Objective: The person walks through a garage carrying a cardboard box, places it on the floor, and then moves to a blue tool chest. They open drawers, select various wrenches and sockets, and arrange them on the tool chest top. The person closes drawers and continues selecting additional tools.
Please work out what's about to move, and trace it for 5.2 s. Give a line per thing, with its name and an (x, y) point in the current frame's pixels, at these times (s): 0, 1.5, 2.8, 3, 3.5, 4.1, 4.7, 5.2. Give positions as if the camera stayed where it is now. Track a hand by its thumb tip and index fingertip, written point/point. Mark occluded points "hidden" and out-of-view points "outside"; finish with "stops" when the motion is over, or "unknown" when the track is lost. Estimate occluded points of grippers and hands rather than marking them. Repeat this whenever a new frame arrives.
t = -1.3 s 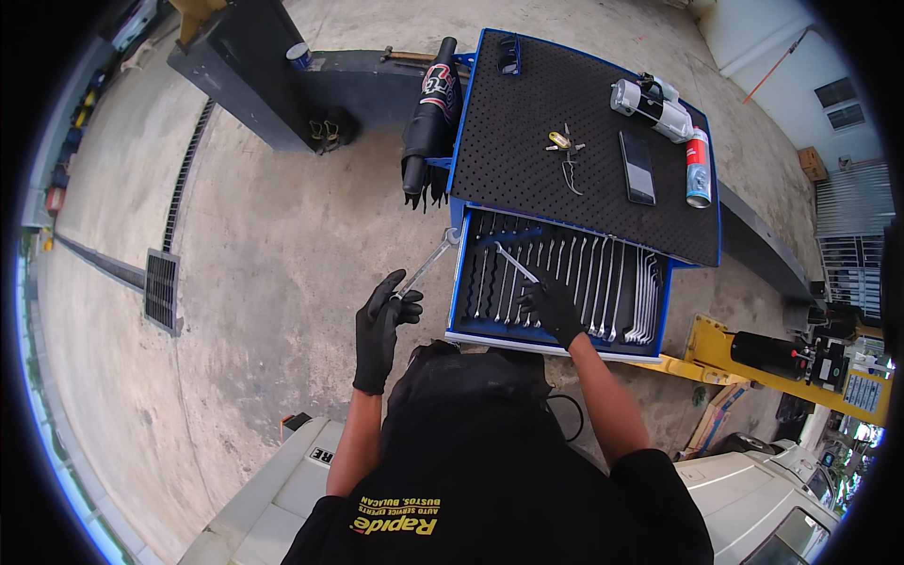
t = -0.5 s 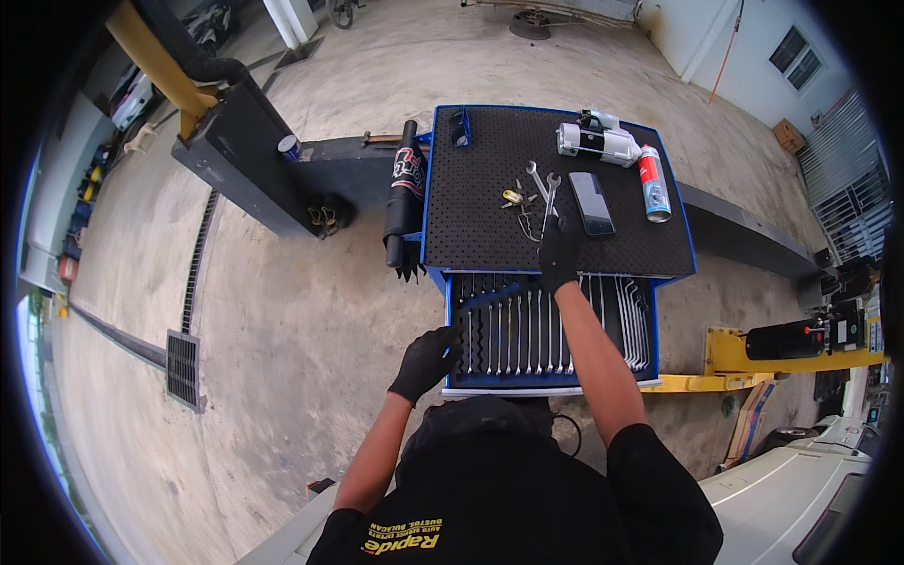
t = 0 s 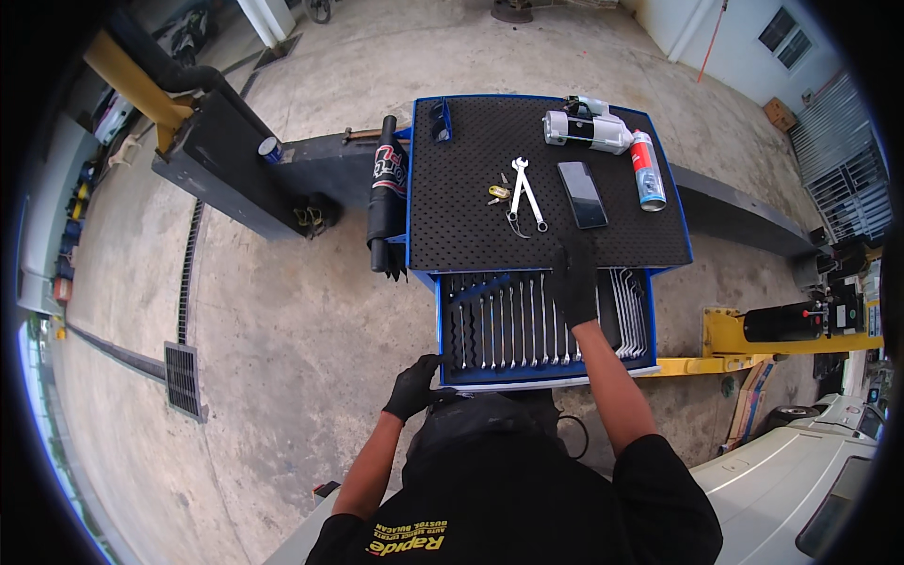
blue drawer of deep sockets and bits: hidden hidden hidden hidden (521, 297) (528, 326) (529, 339) (530, 336)
left hand: (454, 392)/(446, 355) (449, 221)/(433, 226) (464, 230)/(452, 227) (460, 228)/(450, 225) (460, 225)/(451, 224) (459, 224)/(453, 210) (466, 217)/(456, 218) (465, 215)/(457, 213)
right hand: (557, 260)/(563, 238) (532, 317)/(531, 325) (537, 305)/(531, 302) (527, 296)/(522, 293) (537, 291)/(530, 284) (539, 362)/(532, 365) (548, 387)/(549, 388) (525, 352)/(526, 343)

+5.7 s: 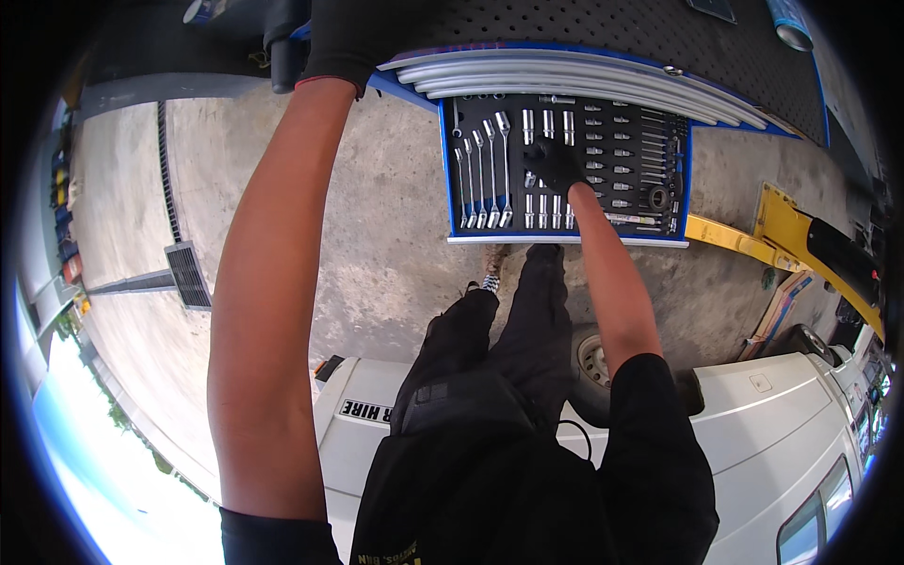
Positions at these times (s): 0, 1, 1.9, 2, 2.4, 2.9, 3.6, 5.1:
blue drawer of deep sockets and bits: (568, 169) (568, 169) (568, 169) (570, 169) (569, 162) (587, 117) hidden hidden
chrome deep socket: (530, 168) (521, 186) outside stops
blue drawer of ratchets and sockets: hidden hidden hidden hidden hidden (599, 76) (614, 153) (615, 168)
right hand: (523, 160)/(534, 154) (538, 168)/(533, 153) (548, 191)/(542, 177) (547, 236)/(546, 228) (557, 223)/(552, 230) (674, 99)/(666, 74) (670, 241)/(680, 223) (598, 161)/(609, 135)

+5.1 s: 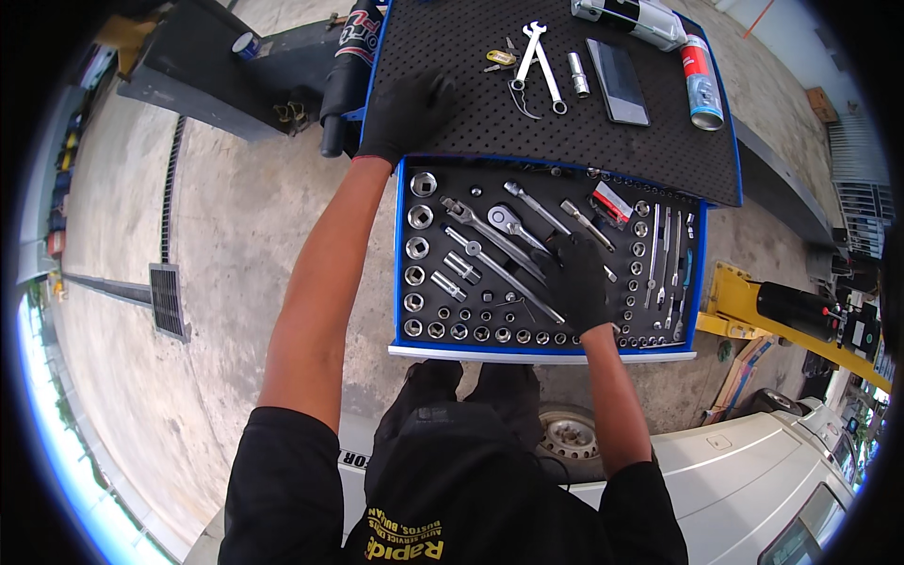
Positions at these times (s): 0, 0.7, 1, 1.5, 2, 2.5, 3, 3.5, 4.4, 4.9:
long chrome breaker bar: (506, 247) (514, 259) (543, 274) (535, 266) (524, 246) (556, 264) (590, 76) (582, 94) (587, 102) (587, 102)
medium blue-handled ratchet: (684, 294) (684, 294) (684, 294) (684, 294) (684, 294) (684, 294) (684, 294) (684, 294) (681, 273) (715, 307)
left hand: (452, 88)/(440, 81) (454, 119)/(443, 109) (508, 210)/(504, 196) (521, 253)/(527, 238) (516, 246)/(526, 236) (479, 104)/(480, 70) (431, 110)/(431, 78) (436, 104)/(434, 75) (657, 292)/(665, 283) (659, 295)/(670, 291)
right hand: (539, 257)/(550, 239) (540, 253)/(538, 236) (598, 276)/(609, 273) (582, 274)/(597, 270) (568, 304)/(583, 288) (599, 309)/(610, 290) (585, 177)/(593, 172) (574, 206)/(589, 183) (666, 282)/(668, 279) (700, 311)/(696, 313)

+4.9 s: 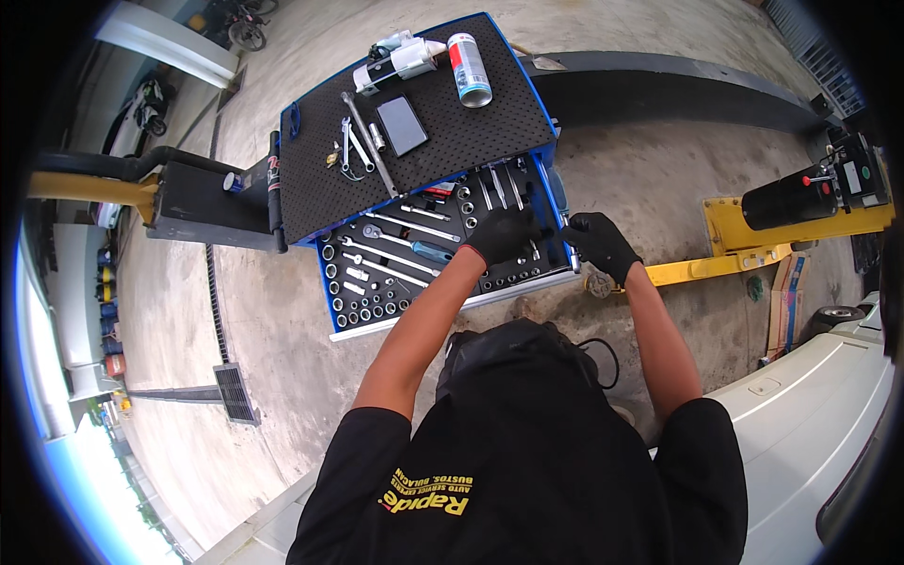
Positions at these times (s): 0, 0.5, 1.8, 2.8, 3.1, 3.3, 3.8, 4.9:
medium blue-handled ratchet: (565, 220) (606, 224) (365, 135) (363, 126) stops
left hand: (532, 241)/(542, 233) (525, 257)/(534, 247) (383, 294)/(384, 289) (470, 266)/(472, 254) (473, 283)/(478, 272) (471, 278)/(478, 266) (469, 276)/(474, 265) (477, 292)/(487, 284)
right hand: (564, 233)/(572, 238) (592, 229)/(588, 234) (381, 155)/(385, 147) (550, 248)/(550, 242) (543, 251)/(543, 240) (539, 255)/(540, 241) (534, 258)/(536, 237) (534, 261)/(535, 243)

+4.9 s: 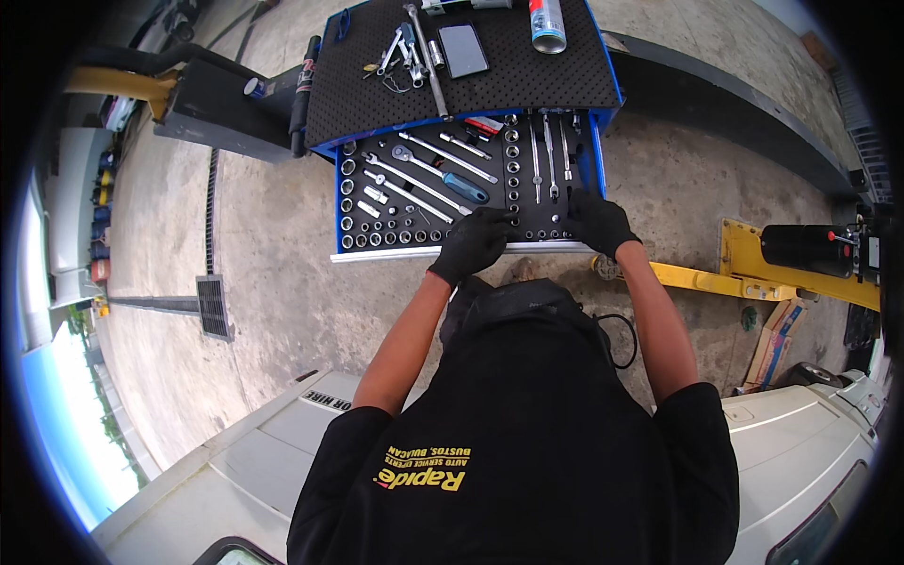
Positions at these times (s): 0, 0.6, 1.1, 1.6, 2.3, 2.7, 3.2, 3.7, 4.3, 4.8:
small blue-handled ratchet: hidden hidden hidden hidden hidden (547, 106) (547, 106) (548, 115) (547, 121) (551, 146)
left hand: (501, 238)/(514, 233) (512, 197)/(506, 187) (515, 150)/(500, 146) (391, 50)/(377, 51) (366, 212)/(359, 197) (368, 217)/(362, 201) (372, 220)/(367, 206) (371, 222)/(368, 207) (475, 141)/(470, 122) (495, 127)/(503, 112)
right hand: (566, 222)/(570, 205) (564, 220)/(570, 206) (563, 223)/(575, 210) (565, 224)/(578, 213) (567, 224)/(579, 214) (565, 230)/(574, 220) (568, 160)/(574, 158) (567, 122)/(566, 114) (559, 136)/(561, 126) (559, 160)/(564, 150)

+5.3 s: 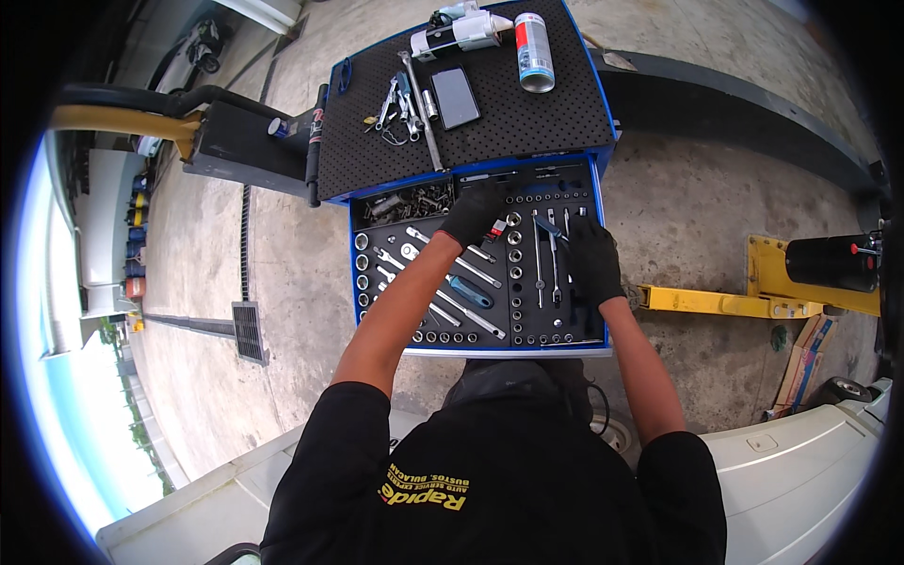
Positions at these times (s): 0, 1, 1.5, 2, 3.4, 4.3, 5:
small chrome socket: hidden hidden (498, 195) (466, 210) hidden hidden hidden
left hand: (497, 208)/(509, 190) (500, 198)/(512, 188) (492, 207)/(488, 188) (450, 199)/(460, 224) (497, 210)/(500, 194) (486, 202)/(492, 192) (466, 304)/(464, 300)

